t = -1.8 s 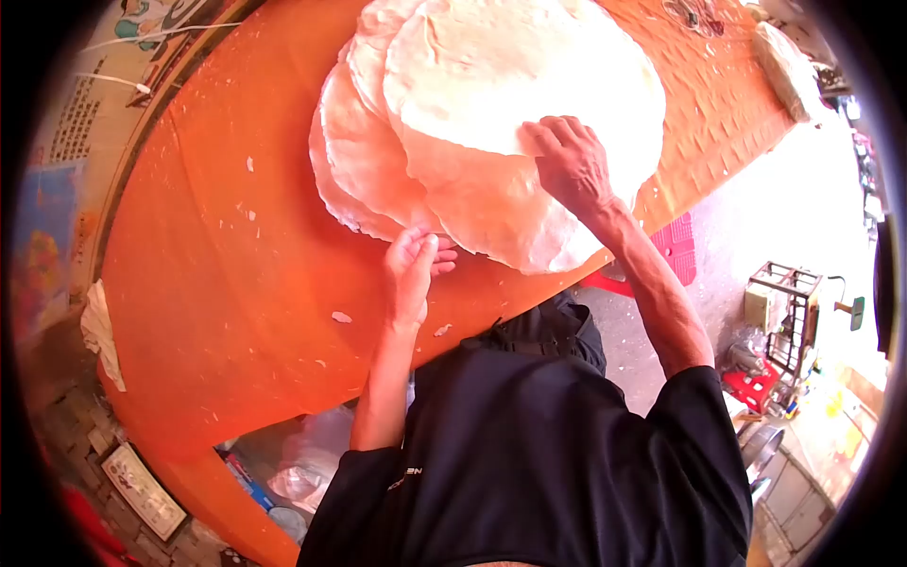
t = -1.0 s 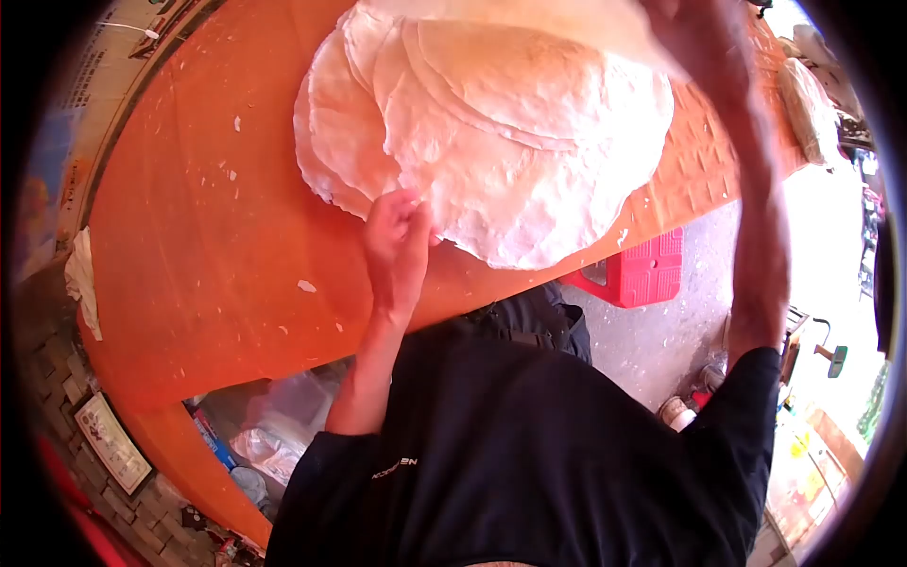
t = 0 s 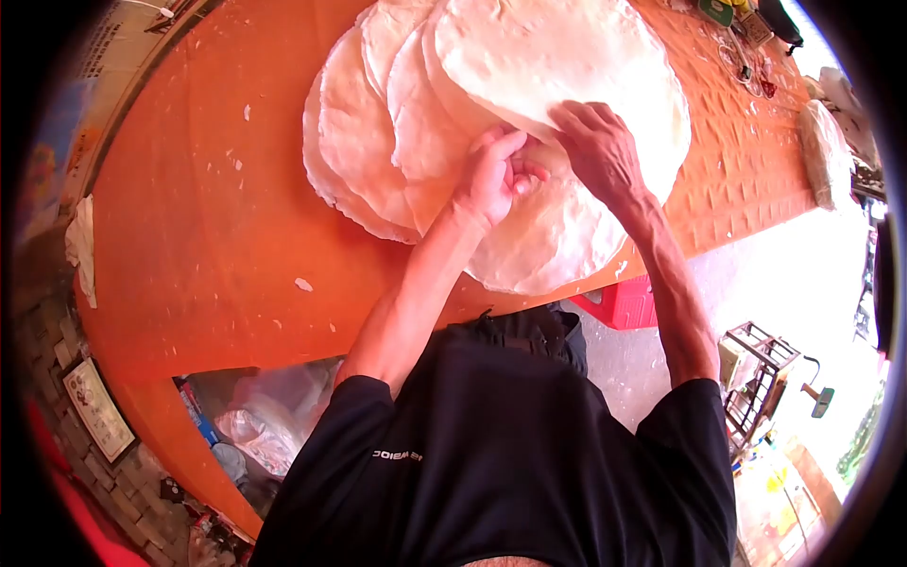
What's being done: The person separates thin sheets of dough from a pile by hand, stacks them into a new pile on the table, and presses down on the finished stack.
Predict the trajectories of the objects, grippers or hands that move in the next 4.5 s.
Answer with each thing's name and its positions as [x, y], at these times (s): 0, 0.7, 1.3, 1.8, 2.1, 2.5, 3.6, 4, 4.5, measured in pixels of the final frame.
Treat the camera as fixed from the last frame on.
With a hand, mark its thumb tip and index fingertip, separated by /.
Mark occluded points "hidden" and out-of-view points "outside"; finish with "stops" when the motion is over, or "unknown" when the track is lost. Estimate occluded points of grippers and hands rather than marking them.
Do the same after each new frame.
stack of thin round dough sheets: [553, 60] [546, 44] [591, 51] [595, 57] [568, 35] [581, 27] [498, 136] [494, 175] [494, 191]
left hand: [520, 136]/[531, 128] [504, 175]/[510, 167] [526, 150]/[535, 153] [531, 143]/[547, 157] [557, 151]/[572, 173] [537, 160]/[542, 167] [462, 273]/[474, 276] [472, 277]/[495, 272] [463, 262]/[492, 253]
right hand: [562, 136]/[560, 117] [592, 138]/[580, 130] [601, 159]/[588, 153] [612, 155]/[599, 148] [625, 110]/[621, 121] [633, 138]/[610, 120] [551, 238]/[530, 224] [546, 271]/[535, 250] [524, 312]/[522, 270]

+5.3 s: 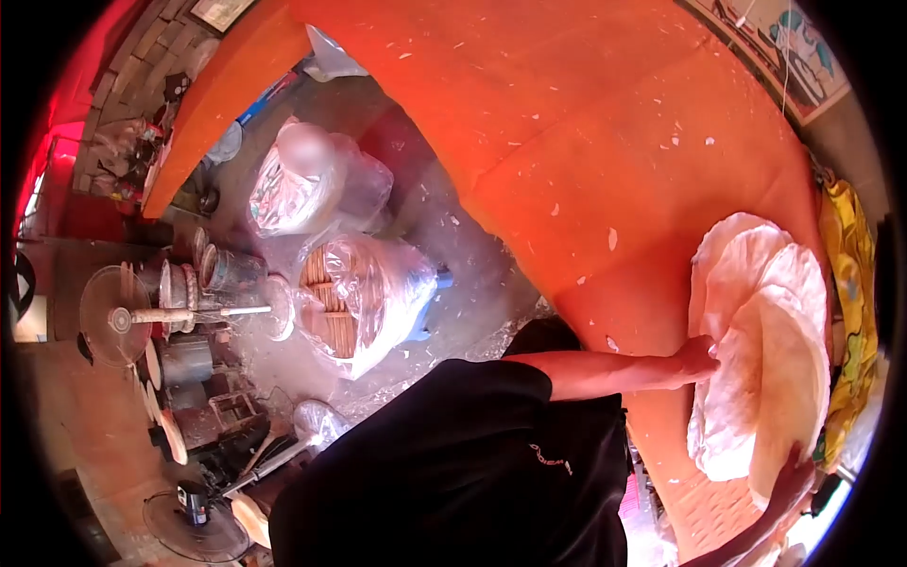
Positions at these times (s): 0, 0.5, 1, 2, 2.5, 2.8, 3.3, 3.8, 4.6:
stack of thin round dough sheets: [787, 397] hidden [774, 370] [807, 360] [833, 380] [792, 381] [785, 394] [787, 402] [780, 403]
left hand: [713, 365]/[714, 355] [720, 381]/[714, 382] [732, 385]/[735, 384] [747, 366]/[744, 362] [738, 381]/[736, 373] [736, 392]/[733, 387] [751, 402]/[753, 405] [760, 398]/[764, 403] [738, 380]/[734, 370]

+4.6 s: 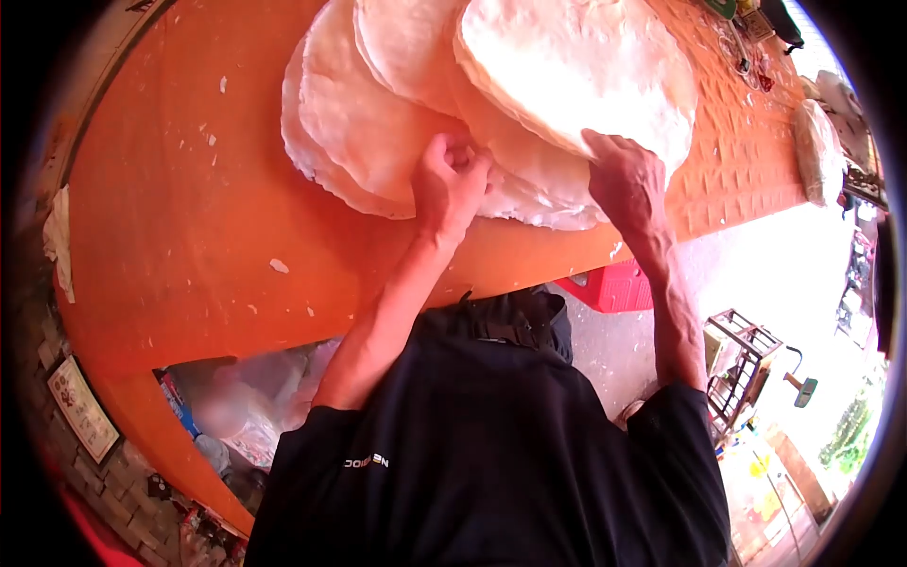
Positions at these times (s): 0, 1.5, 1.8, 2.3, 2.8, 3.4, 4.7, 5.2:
stack of thin round dough sheets: [578, 74] [518, 127] [586, 68] [553, 27] [491, 52] [454, 53] outside [426, 138]
left hand: [487, 151]/[478, 143] [445, 190]/[484, 175] [412, 143]/[424, 141] [405, 81]/[402, 94] [407, 129]/[423, 130] [433, 121]/[436, 101] [422, 218]/[440, 214] [426, 242]/[454, 235]
right hand: [601, 153]/[595, 149] [541, 227]/[534, 189] [665, 110]/[688, 121] outside [516, 107]/[498, 96] [462, 92]/[464, 90] [716, 2]/outside [450, 253]/[446, 221]

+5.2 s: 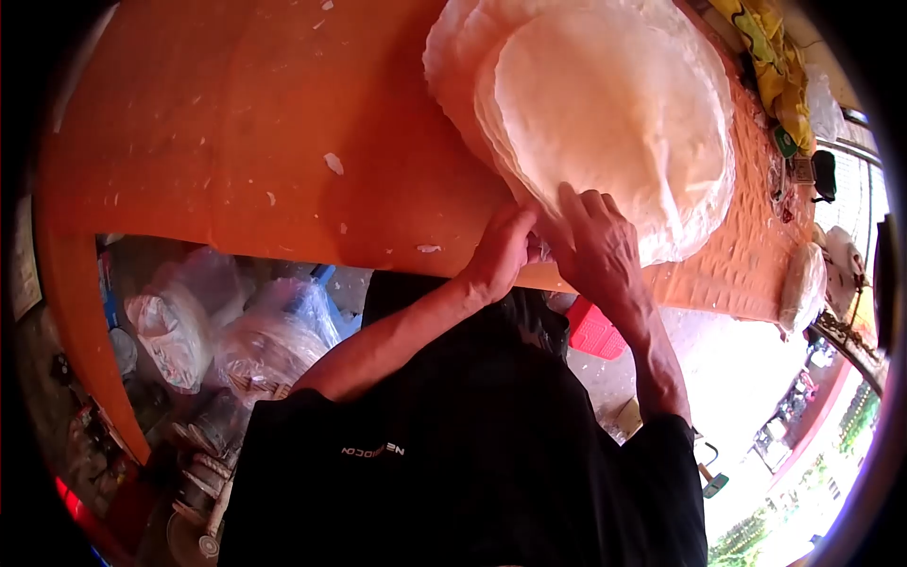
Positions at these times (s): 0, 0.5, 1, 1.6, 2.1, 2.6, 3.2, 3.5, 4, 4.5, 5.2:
stack of thin round dough sheets: [602, 128] [578, 130] [540, 99] [547, 124] [305, 99] [290, 111] stops
bunch of thin round dough sheets: hidden hidden hidden hidden [652, 129] [652, 129] [679, 122] [748, 126] [663, 134] [633, 137] [761, 130]
left hand: [534, 210]/[553, 216] [498, 175]/[544, 172] [350, 137]/[382, 107] [425, 144]/[412, 137] [177, 160]/[177, 145] [248, 179]/[235, 144] [484, 183]/[481, 154] [617, 183]/[607, 177] [618, 172]/[617, 170] [578, 177]/[576, 168] [535, 175]/[531, 160]
right hand: [558, 229]/[568, 200] [580, 233]/[572, 210] [755, 147]/[734, 113] [677, 125]/[671, 117] [415, 10]/[414, 10] [595, 153]/[622, 130] [649, 178]/[649, 169] [746, 188]/[742, 187] [630, 216]/[637, 204] [608, 195]/[619, 178] [844, 131]/[840, 122]

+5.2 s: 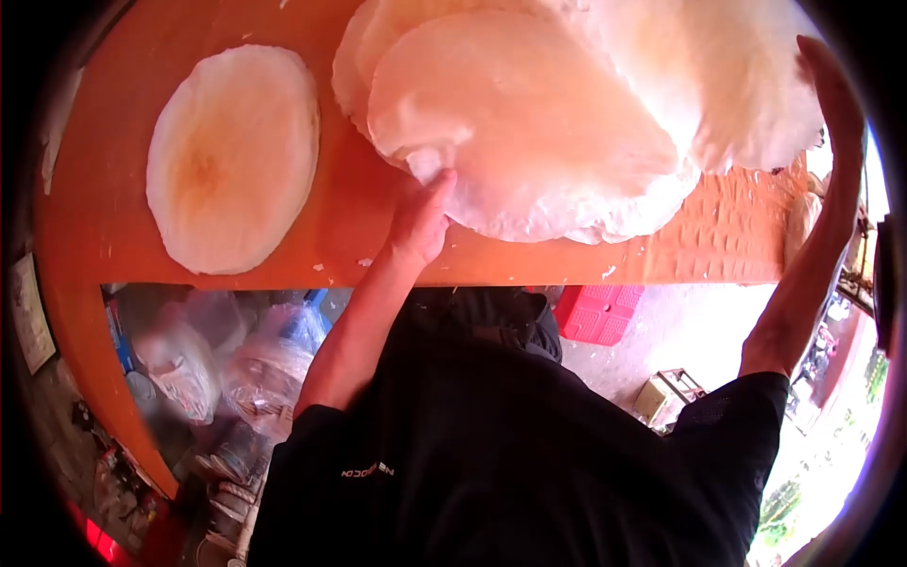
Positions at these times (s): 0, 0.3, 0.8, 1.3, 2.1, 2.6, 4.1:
bunch of thin round dough sheets: [716, 71] [575, 61] [514, 113] [492, 94] [506, 49] [464, 76] [634, 117]
left hand: [453, 172]/[453, 157] [433, 165]/[460, 159] [434, 176]/[451, 165] [428, 154]/[450, 150] [420, 159]/[419, 157] [418, 151]/[429, 157] [577, 192]/[573, 191]
right hand: [807, 48]/[801, 40] [560, 143]/[551, 138] [467, 219]/[473, 157] [506, 200]/[508, 164] [573, 106]/[566, 105] [476, 157]/[470, 142] [630, 180]/[625, 173]

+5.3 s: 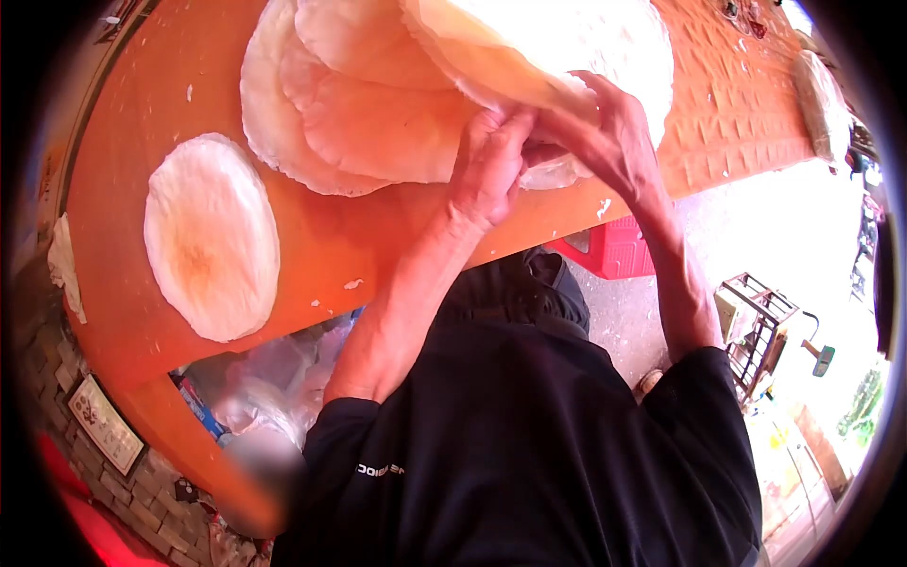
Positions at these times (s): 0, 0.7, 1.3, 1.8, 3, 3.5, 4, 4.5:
bunch of thin round dough sheets: [546, 43] [727, 43] [546, 47] [490, 77] outside outside outside outside
left hand: [531, 105]/[555, 96] [464, 134]/[479, 129] [439, 163]/[457, 159] [438, 162]/[463, 163] [364, 88]/[377, 84] [377, 72]/[393, 72] [368, 135]/[379, 128] [385, 71]/[391, 77]

